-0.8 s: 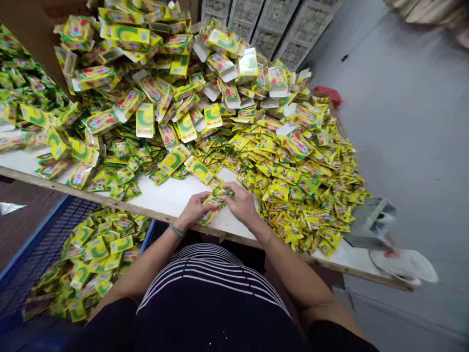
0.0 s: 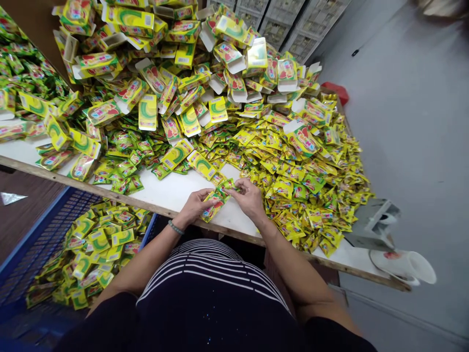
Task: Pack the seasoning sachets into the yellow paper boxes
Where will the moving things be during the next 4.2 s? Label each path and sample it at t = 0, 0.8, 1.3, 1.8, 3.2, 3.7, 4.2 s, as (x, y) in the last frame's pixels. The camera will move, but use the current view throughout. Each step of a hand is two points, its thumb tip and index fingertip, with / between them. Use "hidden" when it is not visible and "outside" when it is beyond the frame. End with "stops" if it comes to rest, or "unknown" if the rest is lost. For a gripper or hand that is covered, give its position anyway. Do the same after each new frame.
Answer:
left hand: (220, 202)/(220, 193) (220, 202)/(219, 192) (216, 197)/(210, 186) (215, 196)/(210, 190) (216, 199)/(215, 187) stops
right hand: (224, 189)/(234, 190) (220, 191)/(217, 189) (218, 192)/(217, 187) (216, 197)/(215, 188) (218, 192)/(213, 191) stops

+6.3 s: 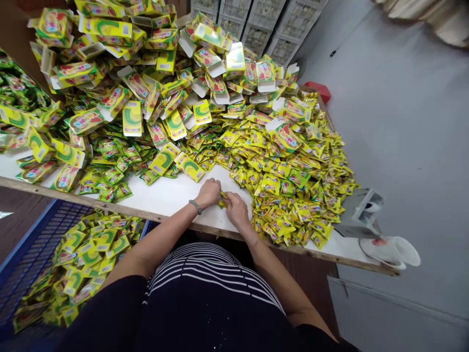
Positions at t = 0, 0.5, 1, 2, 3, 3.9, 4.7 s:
yellow paper box: (190, 167) (190, 167) (190, 167) (199, 188) (204, 208) stops
bunch of seasoning sachets: (223, 199) (216, 206) (214, 204) (215, 185) (212, 190) (207, 201) hidden
left hand: (219, 192)/(219, 189) (216, 199)/(214, 197) (202, 177)/(194, 177) (207, 186)/(207, 189) (215, 208)/(209, 200) (210, 208)/(209, 202) (206, 207)/(202, 198)
right hand: (227, 199)/(223, 194) (219, 204)/(217, 190) (214, 203)/(215, 200) (211, 186)/(214, 182) (211, 192)/(206, 183) (205, 202)/(203, 203) (211, 197)/(210, 192)

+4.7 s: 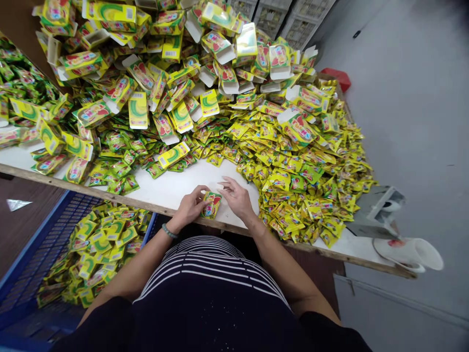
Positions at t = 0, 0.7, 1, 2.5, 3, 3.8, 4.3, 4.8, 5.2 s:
yellow paper box: (174, 154) (174, 154) (174, 154) (174, 154) (174, 154) (174, 154) (174, 153) (206, 191) (214, 199)
bunch of seasoning sachets: hidden hidden hidden (228, 189) (215, 195) (215, 192) (218, 194) (226, 171) (222, 183)
left hand: (212, 201)/(209, 192) (213, 202)/(207, 188) (212, 201)/(207, 188) (201, 170)/(198, 168) (212, 194)/(207, 190) (216, 196)/(205, 190) (184, 163)/(180, 150) (212, 182)/(209, 177) (222, 195)/(217, 188)
right hand: (218, 192)/(217, 186) (215, 192)/(213, 194) (215, 195)/(210, 193) (224, 184)/(226, 184) (216, 193)/(221, 192) (217, 189)/(220, 190) (218, 192)/(226, 200) (227, 171)/(227, 167) (219, 185)/(219, 185)

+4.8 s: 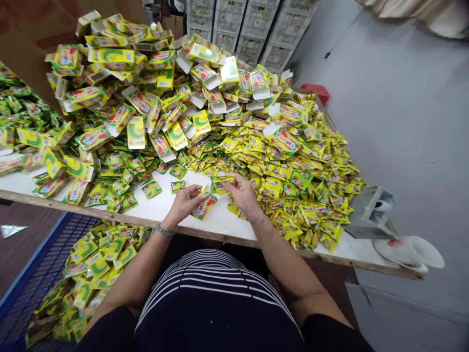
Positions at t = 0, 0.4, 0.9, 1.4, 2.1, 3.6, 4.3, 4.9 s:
yellow paper box: (204, 204) (211, 211) (209, 217) (207, 217) (209, 219) (206, 220) hidden hidden
bunch of seasoning sachets: (222, 184) (219, 195) (212, 204) hidden hidden hidden hidden hidden
bunch of seasoning sachets: hidden hidden hidden hidden hidden hidden (230, 198) (211, 208)
left hand: (209, 195)/(206, 190) (219, 207)/(215, 200) (217, 212)/(213, 203) (210, 214)/(210, 206) (209, 214)/(206, 203) (208, 215)/(204, 202) (160, 193)/(157, 189) (204, 200)/(203, 203)
right hand: (223, 183)/(223, 180) (216, 197)/(216, 197) (214, 203)/(211, 204) (208, 203)/(208, 206) (215, 210)/(213, 208) (209, 212)/(205, 208) (231, 197)/(232, 186) (208, 198)/(212, 199)

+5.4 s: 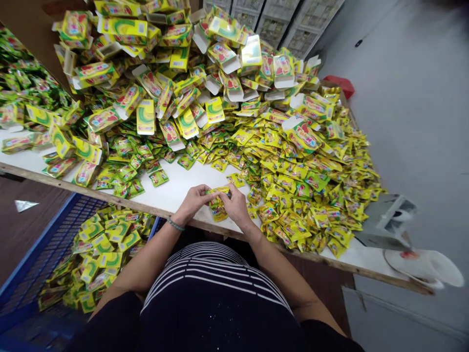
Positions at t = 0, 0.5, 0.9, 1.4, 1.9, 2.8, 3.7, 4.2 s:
yellow paper box: (172, 135) (172, 135) (174, 141) (220, 186) (221, 199) (222, 206) (213, 210) (213, 211)
bunch of seasoning sachets: (218, 202) (213, 218) (233, 198) (234, 197) (242, 187) (231, 194) hidden hidden
left hand: (219, 194)/(212, 196) (178, 153)/(176, 149) (173, 144)/(178, 140) (215, 196)/(212, 182) (224, 198)/(223, 195) (231, 207)/(230, 196) (214, 205)/(208, 191) (215, 205)/(212, 200)
right hand: (217, 191)/(221, 194) (209, 216)/(209, 217) (231, 196)/(231, 195) (228, 196)/(229, 197) (239, 190)/(239, 187) (231, 195)/(231, 193) (219, 199)/(217, 198) (219, 203)/(217, 200)

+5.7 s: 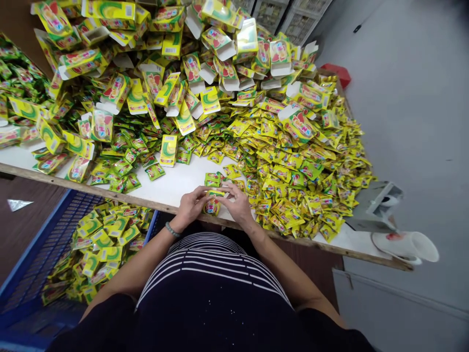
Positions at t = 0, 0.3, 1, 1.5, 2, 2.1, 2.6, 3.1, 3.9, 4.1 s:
yellow paper box: (213, 203) (212, 204) (206, 201) (202, 198) hidden hidden hidden hidden hidden hidden
yellow paper box: (169, 150) (169, 150) (169, 150) (169, 150) (169, 150) (169, 150) (169, 150) (169, 150) (189, 165) (195, 169)
bunch of seasoning sachets: hidden hidden hidden hidden (234, 186) (234, 186) (233, 184) (217, 195) (225, 192) (226, 183)
left hand: (212, 197)/(212, 189) (210, 196)/(212, 191) (205, 191)/(204, 185) (196, 188)/(196, 187) (204, 178)/(196, 170) (208, 178)/(201, 170) (209, 188)/(205, 181) (212, 195)/(215, 195) unknown
right hand: (216, 196)/(217, 186) (215, 195)/(213, 191) (211, 197)/(211, 182) (217, 194)/(214, 185) (231, 188)/(234, 174) (231, 188)/(234, 175) (227, 188)/(229, 181) (216, 194)/(215, 185) (224, 191)/(224, 188) (225, 183)/(225, 180)

